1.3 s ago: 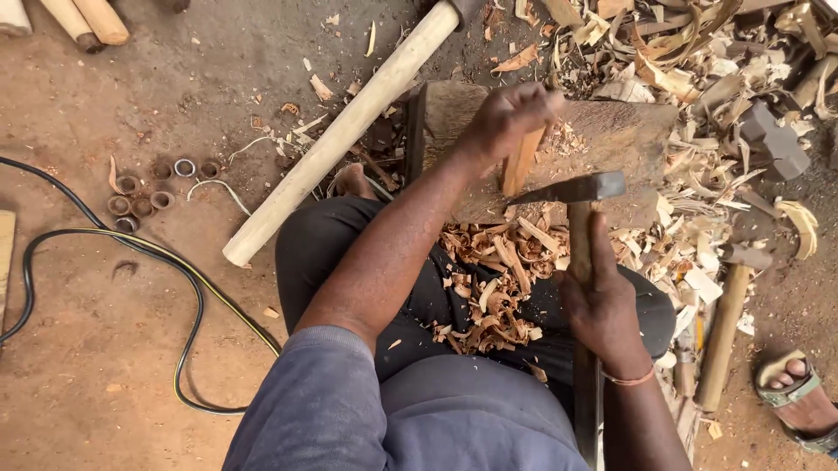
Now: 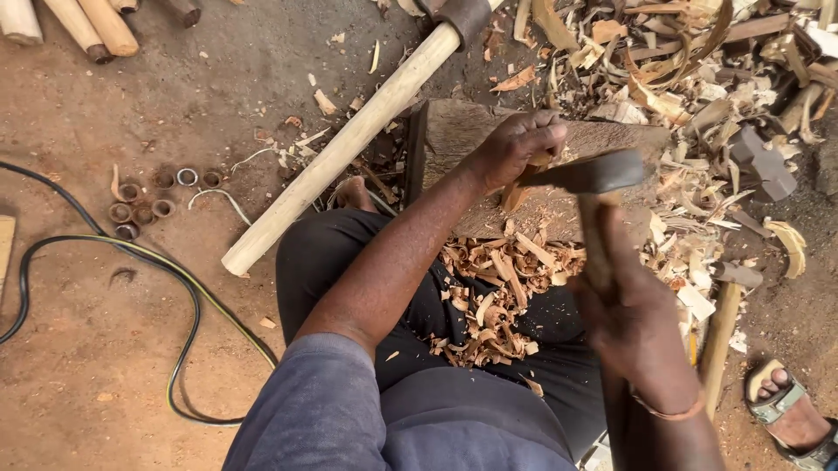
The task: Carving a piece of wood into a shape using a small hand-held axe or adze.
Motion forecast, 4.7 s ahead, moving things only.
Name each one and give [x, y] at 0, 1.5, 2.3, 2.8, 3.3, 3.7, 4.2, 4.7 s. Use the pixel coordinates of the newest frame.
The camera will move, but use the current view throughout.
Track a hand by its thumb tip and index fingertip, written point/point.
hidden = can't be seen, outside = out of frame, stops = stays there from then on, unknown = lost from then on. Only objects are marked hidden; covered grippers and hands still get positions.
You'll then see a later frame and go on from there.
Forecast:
steel adze with wooden handle: [600, 255] [665, 271] [570, 261] [572, 261] [570, 263] [581, 262] [567, 261] [577, 263]
left hand: [561, 130]/[554, 151] [561, 130]/[550, 147] [560, 127]/[551, 143] [560, 129]/[551, 143] [553, 127]/[545, 142] [535, 112]/[539, 140] [554, 121]/[544, 137] [548, 127]/[539, 144]
right hand: [587, 287]/[636, 214] [627, 300]/[714, 226] [560, 291]/[589, 220] [565, 293]/[594, 220] [573, 294]/[606, 228] [567, 291]/[605, 225] [565, 290]/[598, 221] [575, 290]/[621, 216]

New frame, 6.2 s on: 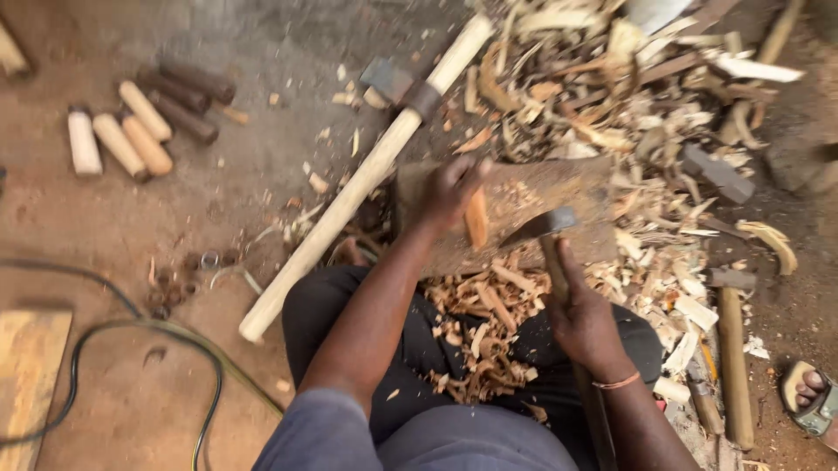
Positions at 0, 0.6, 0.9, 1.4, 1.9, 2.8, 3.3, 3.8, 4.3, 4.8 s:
steel adze with wooden handle: [558, 277] [552, 262] [545, 257] [540, 251] [550, 250] [543, 262] [546, 246] [571, 241] [587, 234] [602, 237]
short orange wooden handle piece: [475, 215] [474, 225] [477, 238] [446, 233] [456, 177] [466, 206] [472, 213] [479, 212] stops
left hand: [482, 165]/[473, 184] [495, 230]/[470, 214] [487, 252]/[471, 234] [448, 245]/[438, 217] [460, 185]/[468, 159] [473, 168]/[473, 177] [485, 173]/[479, 182] [491, 172]/[489, 186] stops
right hand: [548, 297]/[568, 239] [539, 280]/[563, 220] [531, 274]/[556, 216] [527, 271]/[552, 215] [529, 274]/[551, 216] [537, 289]/[550, 219] [534, 277]/[555, 194] [554, 271]/[584, 191] [565, 266]/[602, 184] [584, 272]/[624, 190]

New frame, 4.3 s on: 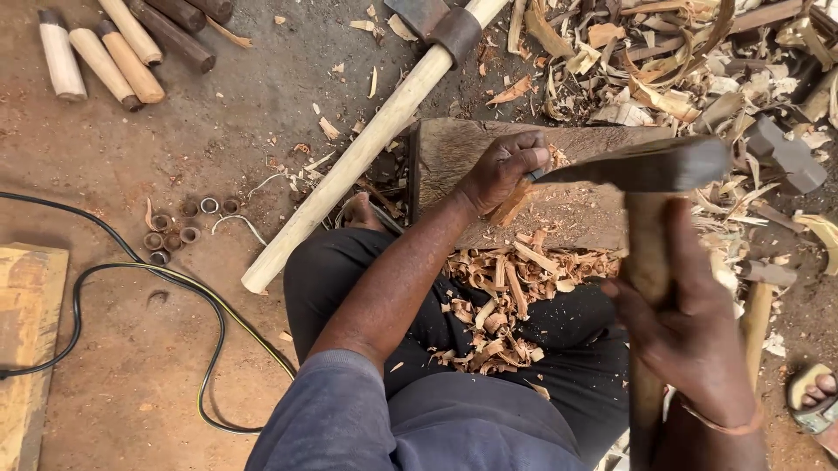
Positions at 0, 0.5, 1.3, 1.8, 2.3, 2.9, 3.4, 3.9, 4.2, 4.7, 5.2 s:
steel adze with wooden handle: [649, 262] [666, 265] [599, 268] [597, 271] [596, 267] [672, 271] [685, 278] [697, 275] [606, 264] [585, 268] [623, 265]
right hand: [614, 292]/[684, 205] [633, 298]/[708, 214] [601, 298]/[637, 216] [597, 296]/[660, 212] [607, 295]/[652, 204] [632, 290]/[704, 201] [637, 294]/[721, 202] [634, 290]/[723, 199] [586, 288]/[626, 204] [581, 291]/[612, 209] [600, 289]/[649, 205]

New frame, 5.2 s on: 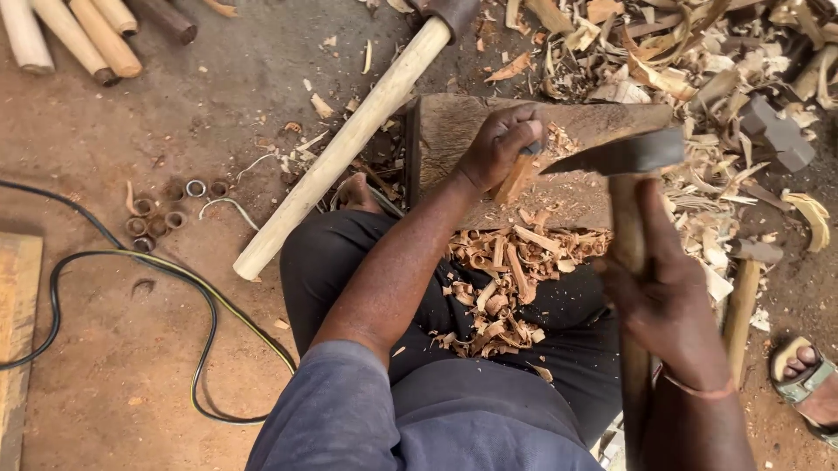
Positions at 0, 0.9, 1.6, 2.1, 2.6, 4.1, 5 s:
steel adze with wooden handle: [631, 246] [569, 257] [581, 263] [578, 264] [579, 254] [594, 257] [672, 300]
short orange wooden handle piece: [517, 174] [510, 174] [498, 163] [505, 172] [503, 179] [503, 172] [498, 174]
left hand: [541, 129]/[539, 142] [533, 121]/[529, 141] [497, 85]/[522, 128] [517, 132]/[512, 144] [517, 138]/[508, 154] [518, 130]/[511, 146] [509, 137]/[504, 150]
right hand: [606, 271]/[659, 186] [559, 279]/[582, 201] [560, 286]/[597, 223] [556, 282]/[593, 215] [562, 277]/[598, 198] [571, 283]/[615, 204] [620, 314]/[685, 221]

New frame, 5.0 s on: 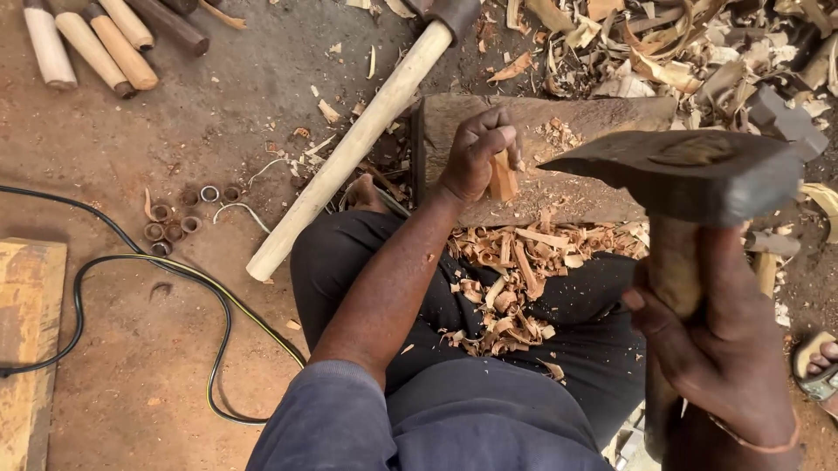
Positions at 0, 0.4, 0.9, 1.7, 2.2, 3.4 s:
steel adze with wooden handle: [677, 281] [642, 247] [650, 256] [564, 260] [704, 268] [609, 249]
short orange wooden handle piece: [501, 169] [500, 166] [505, 165] [491, 155] [512, 170] [513, 181]
left hand: [511, 132]/[507, 145] [505, 126]/[502, 142] [507, 122]/[507, 138] [483, 94]/[490, 107] [530, 130]/[524, 140] [539, 134]/[531, 149]
right hand: [626, 298]/[686, 202] [616, 279]/[654, 190] [614, 281]/[665, 191] [542, 286]/[569, 214] [643, 309]/[730, 223] [606, 283]/[654, 193]

